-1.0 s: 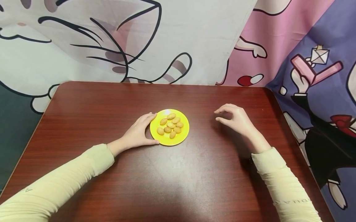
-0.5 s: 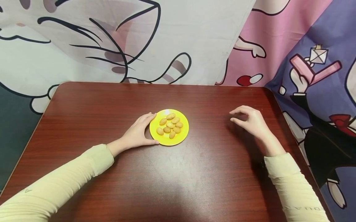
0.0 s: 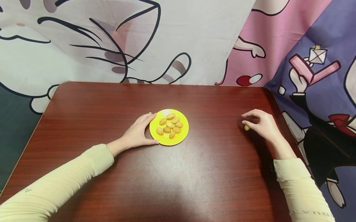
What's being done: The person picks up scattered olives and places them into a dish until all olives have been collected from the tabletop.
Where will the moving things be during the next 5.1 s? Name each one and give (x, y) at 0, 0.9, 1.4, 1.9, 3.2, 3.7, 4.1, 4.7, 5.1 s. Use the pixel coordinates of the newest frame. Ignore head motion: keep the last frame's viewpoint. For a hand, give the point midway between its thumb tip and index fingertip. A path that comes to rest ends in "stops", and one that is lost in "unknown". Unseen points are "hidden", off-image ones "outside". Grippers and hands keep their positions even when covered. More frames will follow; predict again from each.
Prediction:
yellow-green olive: (246, 128) (246, 128) (246, 127) (240, 123) (202, 118) (186, 120) (175, 124) (166, 132) (165, 134)
right hand: (243, 119) (246, 125) (245, 126) (238, 124) (199, 118) (183, 120) (172, 126) (162, 135) (162, 135)

